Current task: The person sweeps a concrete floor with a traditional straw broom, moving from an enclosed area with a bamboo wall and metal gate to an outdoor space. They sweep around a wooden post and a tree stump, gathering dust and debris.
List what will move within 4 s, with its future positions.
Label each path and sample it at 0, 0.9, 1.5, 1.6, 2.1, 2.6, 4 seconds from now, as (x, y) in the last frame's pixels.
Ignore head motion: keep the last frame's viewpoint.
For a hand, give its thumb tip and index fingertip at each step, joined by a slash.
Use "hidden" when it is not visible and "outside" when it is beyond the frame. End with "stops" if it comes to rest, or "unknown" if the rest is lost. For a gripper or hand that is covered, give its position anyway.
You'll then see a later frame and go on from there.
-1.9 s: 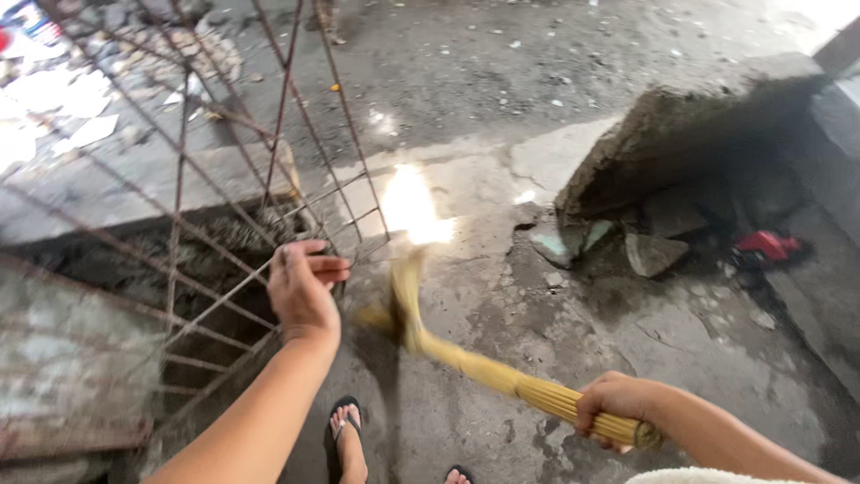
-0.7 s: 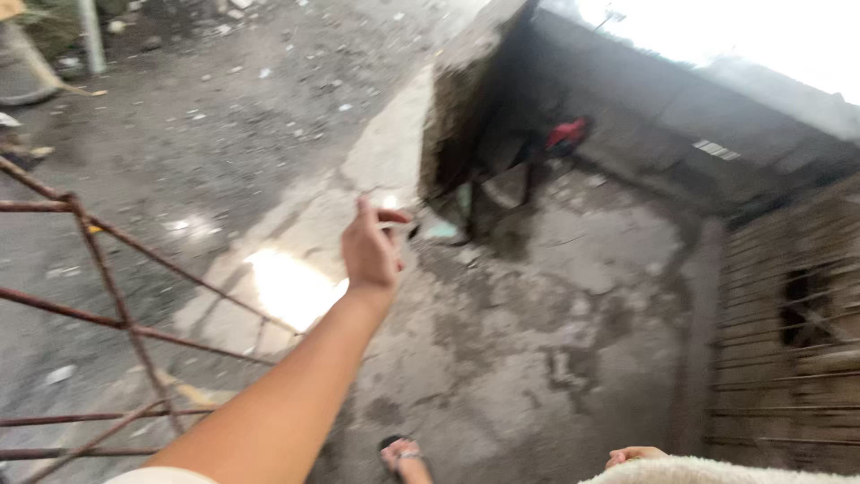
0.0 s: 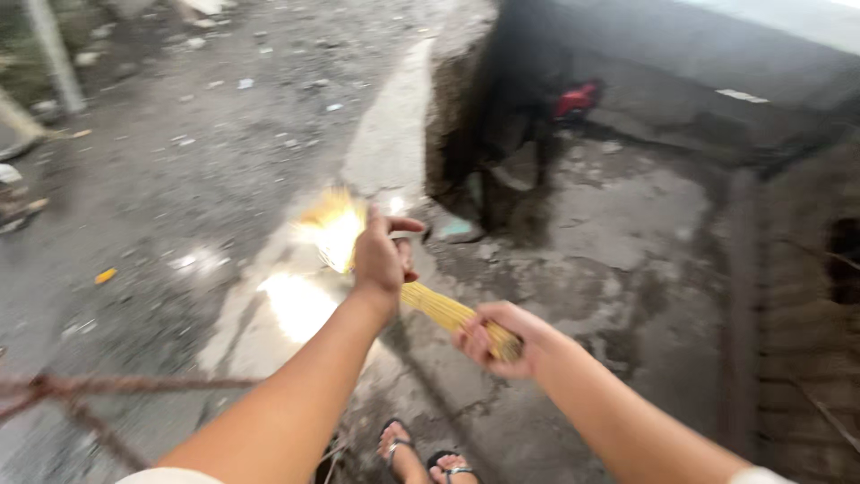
yellow straw broom: (414, 293) (393, 276) (664, 262) (693, 277) (518, 221) (597, 133) (633, 147)
left hand: (371, 204)/(420, 232) (377, 122)/(429, 151) (511, 39)/(551, 90) (524, 32)/(564, 84) (553, 31)/(583, 68) outside/(601, 31) (602, 18)/(620, 47)
right hand: (472, 323)/(462, 331) (443, 325)/(443, 323) (700, 322)/(684, 341) (704, 306)/(700, 317) (568, 255)/(554, 249) (653, 178)/(650, 202) (671, 183)/(659, 183)

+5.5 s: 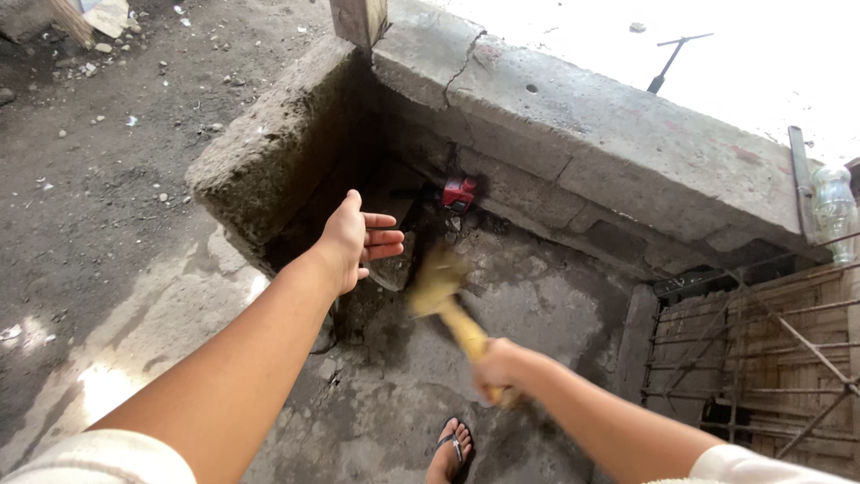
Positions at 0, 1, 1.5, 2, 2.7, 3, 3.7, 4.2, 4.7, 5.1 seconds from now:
yellow straw broom: (460, 323) (346, 376) (303, 428) (563, 365) (348, 397) (538, 399) (370, 454) outside (210, 373) (178, 344)
left hand: (353, 194)/(394, 223) (134, 321)/(208, 334) (133, 318)/(199, 329) (155, 285)/(225, 301) (276, 259)/(326, 287) (302, 260)/(351, 293) (207, 367)/(288, 373) (35, 445)/(168, 419) outside outside
right hand: (484, 392)/(485, 365) (415, 446)/(405, 388) outside/(365, 425) (531, 419)/(537, 410) outside/(420, 451) outside outside outside (261, 422)/(263, 428) (245, 395)/(258, 396)

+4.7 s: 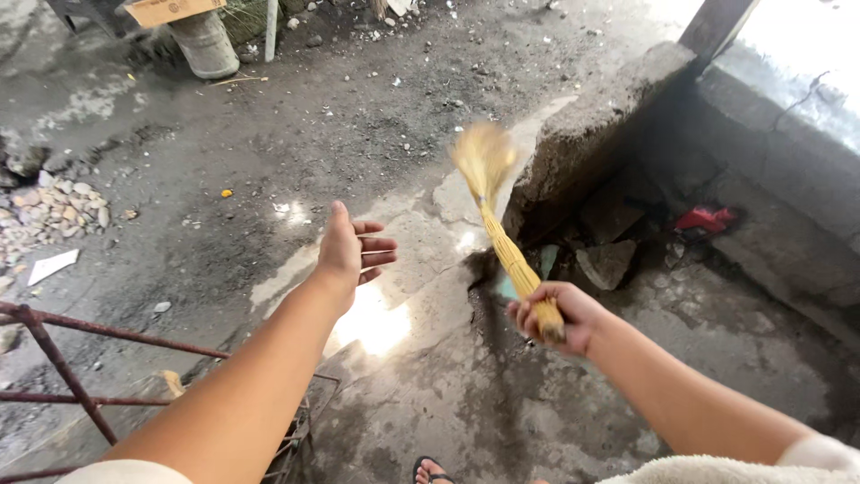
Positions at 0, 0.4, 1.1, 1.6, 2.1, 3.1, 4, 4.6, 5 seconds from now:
yellow straw broom: (505, 245) (490, 214) (527, 169) (420, 264) (354, 230) (356, 302) (553, 163) (374, 244) (484, 160)
left hand: (336, 204)/(384, 228) (348, 169)/(395, 192) (280, 150)/(326, 165) (240, 186)/(282, 194) (226, 181)/(269, 190) (250, 181)/(291, 190) (317, 163)/(348, 172) (317, 162)/(348, 169) (291, 161)/(324, 166)
right hand: (530, 298)/(524, 305) (530, 271)/(527, 280) (538, 186)/(543, 188) (425, 273)/(430, 271) (406, 229)/(407, 244) (395, 311)/(400, 311) (556, 169)/(555, 174) (418, 236)/(419, 244) (522, 182)/(522, 187)

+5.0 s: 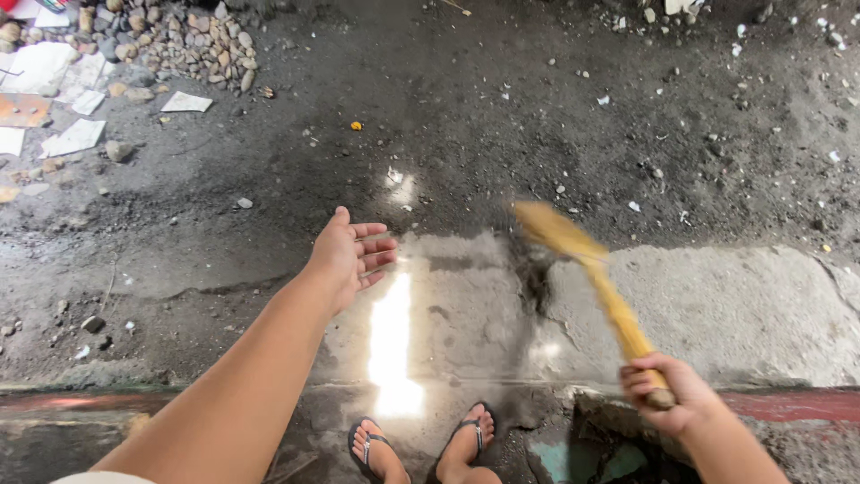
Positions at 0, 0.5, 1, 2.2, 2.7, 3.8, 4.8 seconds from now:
yellow straw broom: (605, 289) (535, 359) (313, 368) (314, 328) (608, 283) (398, 350) (710, 334)
left hand: (339, 213)/(382, 232) (244, 213)/(294, 239) (244, 210)/(298, 239) (286, 197)/(340, 224) (265, 201)/(319, 227) (245, 222)/(298, 248) (382, 222)/(424, 255)
right hand: (636, 360)/(633, 358) (520, 389)/(522, 392) (376, 423)/(376, 413) (388, 366)/(386, 369) (602, 310)/(605, 309) (383, 430)/(396, 399) (689, 385)/(703, 380)

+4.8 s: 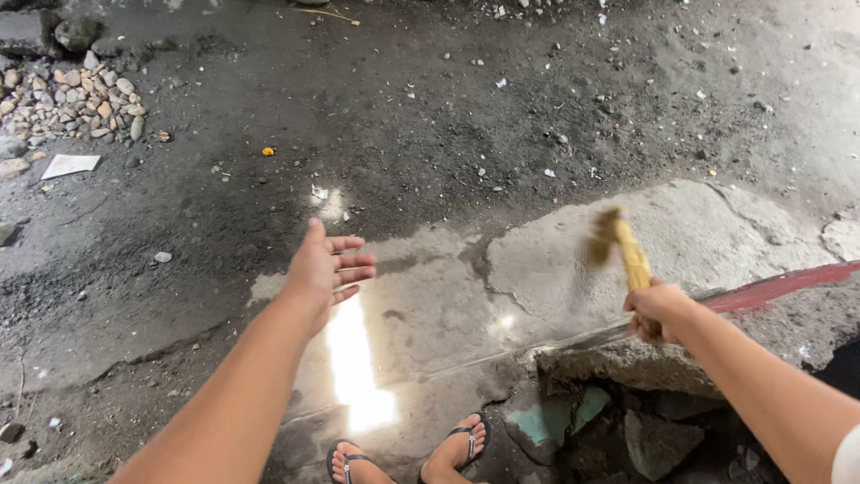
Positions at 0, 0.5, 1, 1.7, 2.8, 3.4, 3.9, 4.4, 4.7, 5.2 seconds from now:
yellow straw broom: (632, 258) (525, 338) (243, 408) (478, 266) (584, 263) (578, 299) (447, 244) (609, 279) (559, 250) (656, 261)
left hand: (312, 221)/(362, 245) (313, 229)/(361, 253) (225, 241)/(284, 261) (153, 253)/(223, 269) (243, 214)/(306, 235) outside/(453, 42) (412, 14)/(440, 67) (495, 2)/(509, 60) (554, 28)/(558, 83) (656, 25)/(649, 80)
right hand: (625, 307)/(635, 299) (512, 357)/(515, 359) (330, 397)/(329, 413) (475, 277)/(481, 280) (553, 294)/(549, 292) (572, 342)/(572, 346) (450, 287)/(451, 285) (551, 311)/(557, 316) (541, 280)/(546, 279) (598, 267)/(603, 268)

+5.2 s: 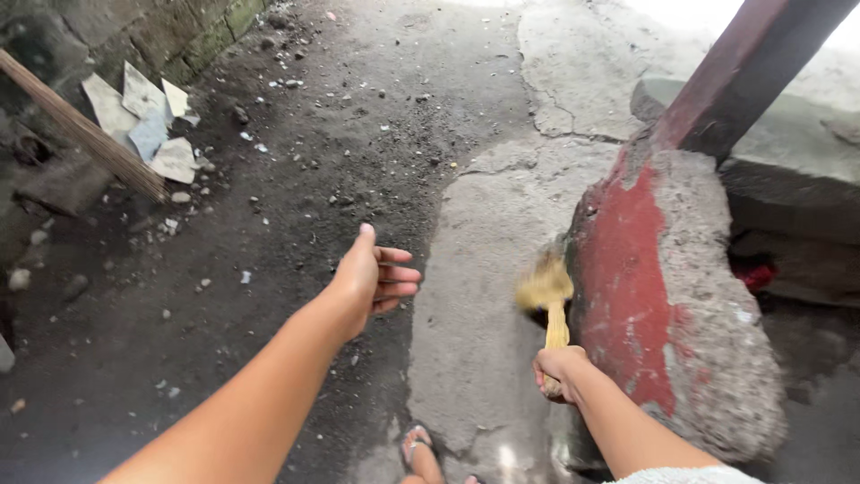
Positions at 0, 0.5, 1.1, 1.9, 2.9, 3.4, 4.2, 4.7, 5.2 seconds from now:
yellow straw broom: (555, 323) (557, 300) (542, 263) (550, 253) (545, 256) (512, 234) (519, 276) (513, 295) (524, 294)
left hand: (365, 230)/(408, 260) (385, 183)/(419, 217) (388, 157)/(418, 191) (385, 150)/(415, 180) (381, 148)/(416, 174) (377, 135)/(414, 161) (356, 122)/(396, 142) (352, 120)/(391, 142) (346, 134)/(388, 155)
right hand: (533, 377)/(535, 371) (532, 360)/(535, 352) (542, 328)/(557, 295) (590, 337)/(584, 294) (596, 334)/(592, 291) (568, 309)/(551, 267) (512, 312)/(518, 305) (525, 333)/(525, 337) (573, 350)/(563, 359)

